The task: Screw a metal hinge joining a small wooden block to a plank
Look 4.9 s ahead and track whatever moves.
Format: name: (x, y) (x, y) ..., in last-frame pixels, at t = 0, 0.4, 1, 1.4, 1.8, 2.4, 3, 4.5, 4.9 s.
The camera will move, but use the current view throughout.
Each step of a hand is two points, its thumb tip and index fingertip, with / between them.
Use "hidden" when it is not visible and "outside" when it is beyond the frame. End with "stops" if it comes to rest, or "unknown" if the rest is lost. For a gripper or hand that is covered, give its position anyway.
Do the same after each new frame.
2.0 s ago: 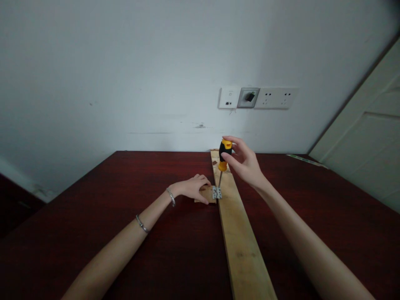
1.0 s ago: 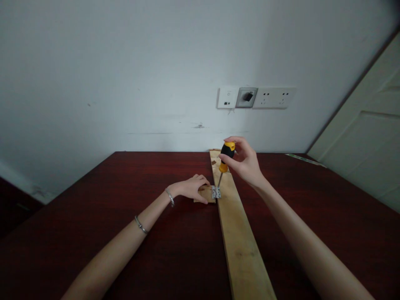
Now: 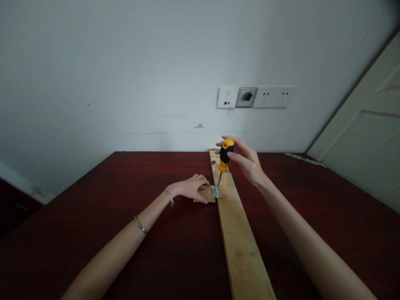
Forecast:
right hand: (227, 152)/(224, 139) (222, 154)/(223, 139) (219, 156)/(224, 144) (222, 151)/(223, 136) (221, 151)/(221, 141) (223, 152)/(223, 140) (217, 154)/(225, 145) (218, 152)/(223, 144) (222, 150)/(220, 143)

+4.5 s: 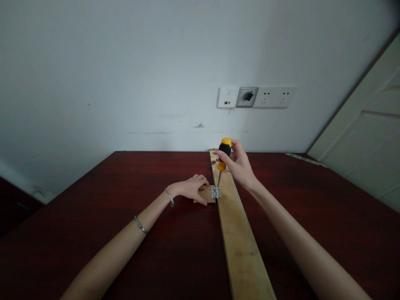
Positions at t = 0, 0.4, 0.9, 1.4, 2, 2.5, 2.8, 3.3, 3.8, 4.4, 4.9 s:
right hand: (218, 152)/(223, 144) (222, 150)/(220, 143) (219, 152)/(226, 144) (218, 153)/(224, 147) (220, 152)/(225, 146) (223, 151)/(219, 145) (220, 151)/(222, 146) (227, 147)/(220, 145) (221, 151)/(221, 145) stops

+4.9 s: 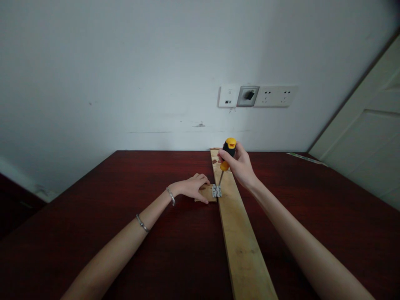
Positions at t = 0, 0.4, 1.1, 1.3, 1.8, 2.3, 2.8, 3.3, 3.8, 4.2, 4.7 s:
right hand: (220, 150)/(224, 150) (226, 148)/(223, 146) (224, 149)/(223, 144) (221, 151)/(226, 145) (226, 149)/(223, 145) (227, 149)/(220, 143) (222, 151)/(228, 145) (229, 146)/(223, 144) (225, 149)/(222, 140) (220, 151)/(226, 144) (221, 150)/(221, 143)

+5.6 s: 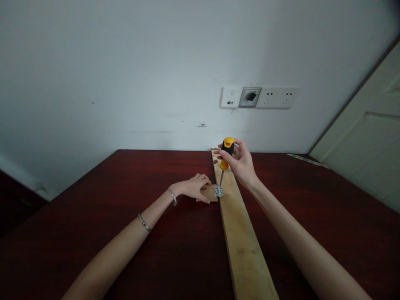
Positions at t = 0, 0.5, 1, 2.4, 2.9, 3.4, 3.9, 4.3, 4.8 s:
right hand: (221, 152)/(228, 144) (227, 149)/(228, 144) (230, 147)/(225, 143) (227, 149)/(229, 144) (230, 148)/(226, 145) (233, 146)/(226, 143) (223, 152)/(228, 144) (229, 149)/(225, 144) (225, 150)/(226, 143)

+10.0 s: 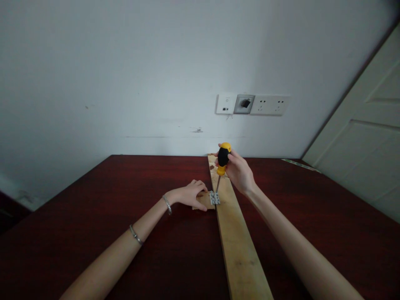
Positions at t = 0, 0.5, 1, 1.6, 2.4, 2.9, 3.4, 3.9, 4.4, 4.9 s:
right hand: (227, 155)/(221, 152) (223, 156)/(221, 152) (219, 159)/(223, 151) (220, 159)/(224, 151) (224, 157)/(225, 152) (231, 152)/(221, 150) (224, 155)/(224, 150) (224, 156)/(224, 150) (228, 153)/(223, 148) (228, 153)/(224, 149)

